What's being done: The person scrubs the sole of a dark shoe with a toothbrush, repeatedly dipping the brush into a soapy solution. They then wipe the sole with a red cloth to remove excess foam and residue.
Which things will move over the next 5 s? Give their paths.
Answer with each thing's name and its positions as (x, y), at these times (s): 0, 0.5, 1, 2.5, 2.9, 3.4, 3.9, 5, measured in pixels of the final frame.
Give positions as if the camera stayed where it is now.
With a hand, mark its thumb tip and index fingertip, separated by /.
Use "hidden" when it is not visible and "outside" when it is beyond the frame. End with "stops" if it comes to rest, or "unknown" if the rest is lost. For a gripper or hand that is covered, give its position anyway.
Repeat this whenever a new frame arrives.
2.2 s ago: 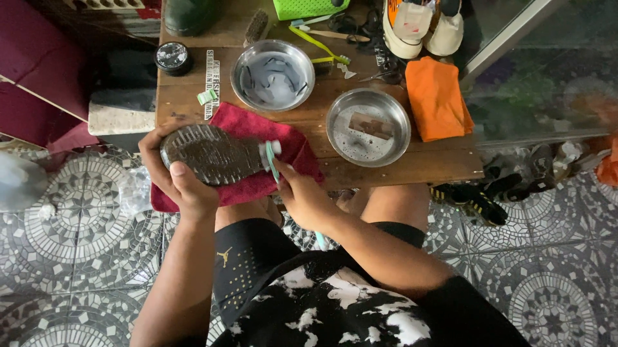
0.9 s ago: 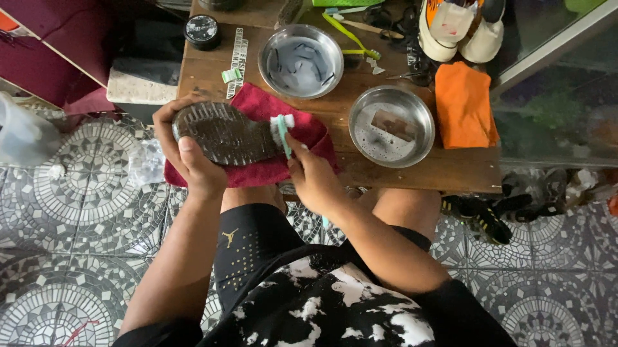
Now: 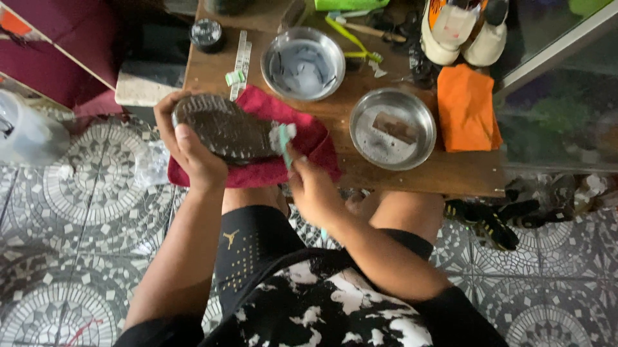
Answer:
dark shoe with brown sole: (225, 128) (222, 120) (221, 120) (219, 125) (213, 126) (213, 123) (210, 116) (213, 121)
mint green scrub brush: (287, 156) (283, 157) (270, 150) (262, 138) (233, 119) (225, 112) (237, 137) (234, 114)
left hand: (177, 126)/(185, 95) (174, 109)/(183, 81) (177, 109)/(185, 80) (190, 127)/(194, 92) (170, 122)/(194, 82) (172, 115)/(194, 80) stops
right hand: (291, 172)/(286, 150) (289, 173)/(285, 147) (275, 166)/(267, 139) (272, 158)/(260, 135) (256, 143)/(235, 114) (243, 135)/(225, 106) (255, 156)/(235, 132) (250, 137)/(234, 111)

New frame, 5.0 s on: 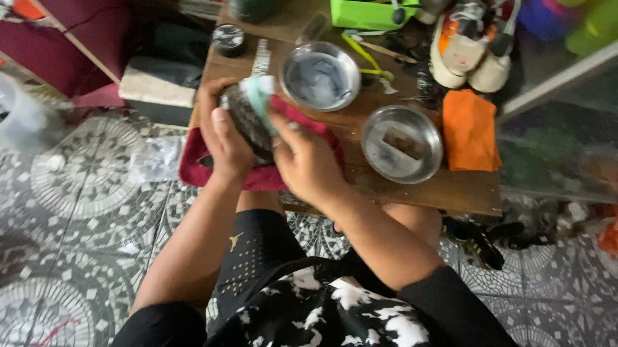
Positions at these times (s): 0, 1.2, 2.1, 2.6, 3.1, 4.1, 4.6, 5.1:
dark shoe with brown sole: (247, 120) (260, 124) (258, 125) (257, 123) (253, 126) (248, 123) (244, 130) (242, 128)
mint green scrub brush: (265, 116) (291, 133) (296, 157) (293, 140) (293, 155) (274, 116) (255, 119) (278, 155)
left hand: (210, 112)/(233, 81) (217, 118)/(238, 85) (216, 124)/(236, 89) (213, 118)/(233, 85) (208, 124)/(228, 88) (208, 117)/(231, 84) (209, 119)/(229, 87) (202, 125)/(229, 90)
right hand: (277, 139)/(266, 113) (295, 149)/(289, 120) (299, 173)/(291, 147) (296, 155)/(292, 127) (295, 172)/(289, 148) (279, 134)/(271, 105) (272, 146)/(256, 121) (285, 167)/(271, 144)

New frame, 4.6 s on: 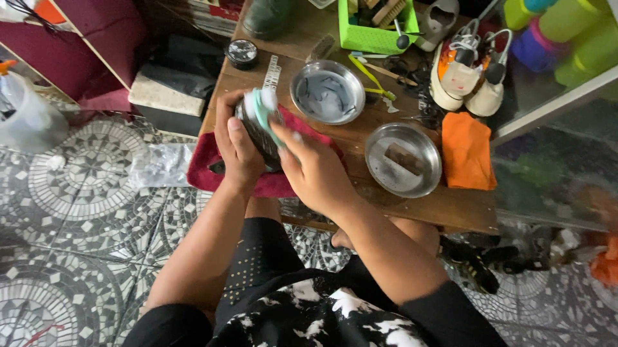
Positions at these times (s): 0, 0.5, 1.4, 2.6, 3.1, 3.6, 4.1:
dark shoe with brown sole: (259, 135) (258, 132) (263, 130) (271, 135) (279, 133) stops
mint green scrub brush: (269, 125) (289, 160) (301, 159) (301, 161) (308, 170) (302, 150) (305, 164)
left hand: (229, 122)/(248, 94) (222, 126)/(248, 97) (229, 119)/(250, 96) (240, 128)/(261, 101) (245, 127)/(265, 97) (243, 124)/(258, 91) (241, 120)/(260, 90)
right hand: (284, 151)/(271, 127) (295, 172)/(283, 150) (307, 177)/(305, 160) (305, 172)/(301, 152) (310, 186)/(306, 159) (309, 161)/(303, 141) (306, 177)/(301, 155)

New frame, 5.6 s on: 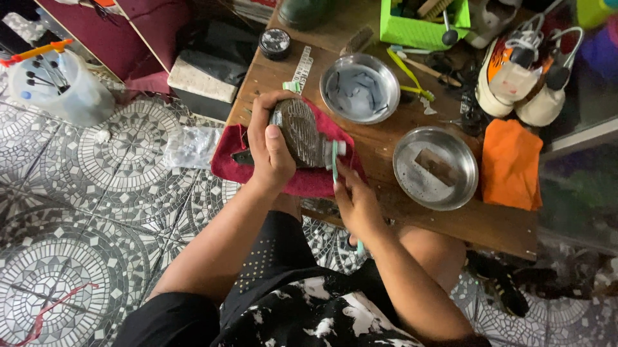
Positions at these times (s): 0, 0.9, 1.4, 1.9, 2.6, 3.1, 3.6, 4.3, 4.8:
dark shoe with brown sole: (299, 133) (306, 135) (307, 136) (304, 137) (302, 137) (308, 152) (289, 153) (284, 143) (279, 139)
mint green scrub brush: (335, 170) (336, 150) (341, 159) (342, 182) (335, 183) (378, 174) (377, 167) (377, 190) (377, 190)
red cloth: (309, 180) (309, 180) (309, 180) (309, 180) (309, 180) (309, 180) (309, 180) (312, 136) (316, 141)
left hand: (265, 130)/(291, 98) (274, 128)/(291, 93) (268, 128)/(285, 96) (264, 131)/(285, 96) (259, 132)/(282, 98) (306, 185)/(290, 119) (275, 175)/(264, 112) (269, 159)/(268, 111) (259, 152)/(260, 104)
right hand: (337, 184)/(335, 160) (337, 161)/(336, 139) (339, 167)/(338, 149) (346, 194)/(338, 176) (340, 199)/(332, 178) (366, 212)/(373, 166) (350, 202)/(366, 186) (307, 170)/(316, 135) (297, 202)/(314, 165)

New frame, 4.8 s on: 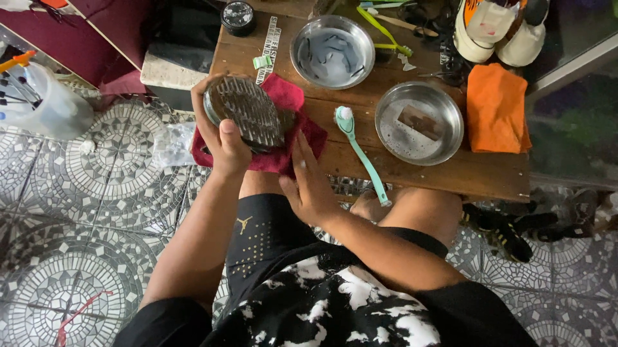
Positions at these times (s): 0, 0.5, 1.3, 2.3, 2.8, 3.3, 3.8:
dark shoe with brown sole: (246, 112) (247, 111) (240, 109) (240, 107) (252, 101) (219, 83) hidden
red cloth: (292, 112) (292, 111) (285, 105) (285, 103) (301, 112) (252, 115) (220, 96)
left hand: (226, 127)/(222, 78) (224, 120)/(222, 73) (223, 123)/(222, 77) (222, 121)/(221, 72) (252, 121)/(235, 64) (218, 117)/(219, 61) (225, 114)/(239, 70)
right hand: (281, 177)/(292, 136) (282, 172)/(298, 129) (274, 163)/(274, 120) (270, 164)/(276, 123) (321, 101)/(303, 96) (245, 144)/(224, 119) (223, 86)/(191, 46)

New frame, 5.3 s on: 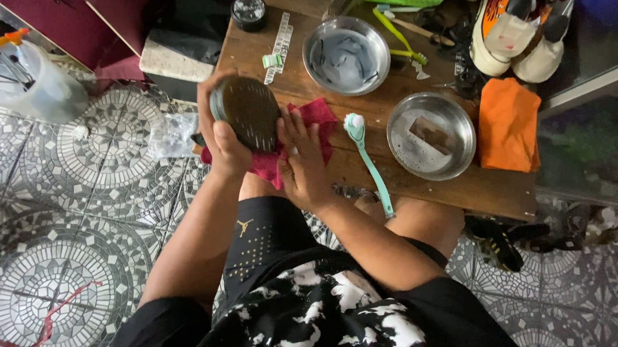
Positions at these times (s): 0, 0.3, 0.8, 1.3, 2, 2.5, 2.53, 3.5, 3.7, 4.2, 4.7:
dark shoe with brown sole: (246, 113) (257, 110) (262, 108) (256, 107) (256, 103) (248, 104) (247, 104) (255, 105) stops
red cloth: (309, 123) (297, 146) (301, 123) (296, 122) (292, 122) (272, 156) (270, 156) (295, 147) (283, 134) (295, 137) (295, 139)
left hand: (221, 127)/(233, 78) (225, 121)/(236, 73) (245, 137)/(240, 72) (249, 136)/(235, 73) (238, 120)/(243, 72) (225, 118)/(236, 71) (225, 118)/(236, 71) (228, 113)/(239, 68) (231, 118)/(241, 69) (231, 127)/(241, 73) (230, 123)/(238, 75)
right hand: (279, 156)/(278, 119) (318, 152)/(318, 123) (281, 149)/(278, 138) (280, 154)/(272, 142) (282, 148)/(277, 128) (282, 153)/(265, 144) (280, 150)/(265, 144) (316, 135)/(313, 139) (285, 137)/(284, 131) (297, 157)/(296, 158) (286, 164)/(282, 153)

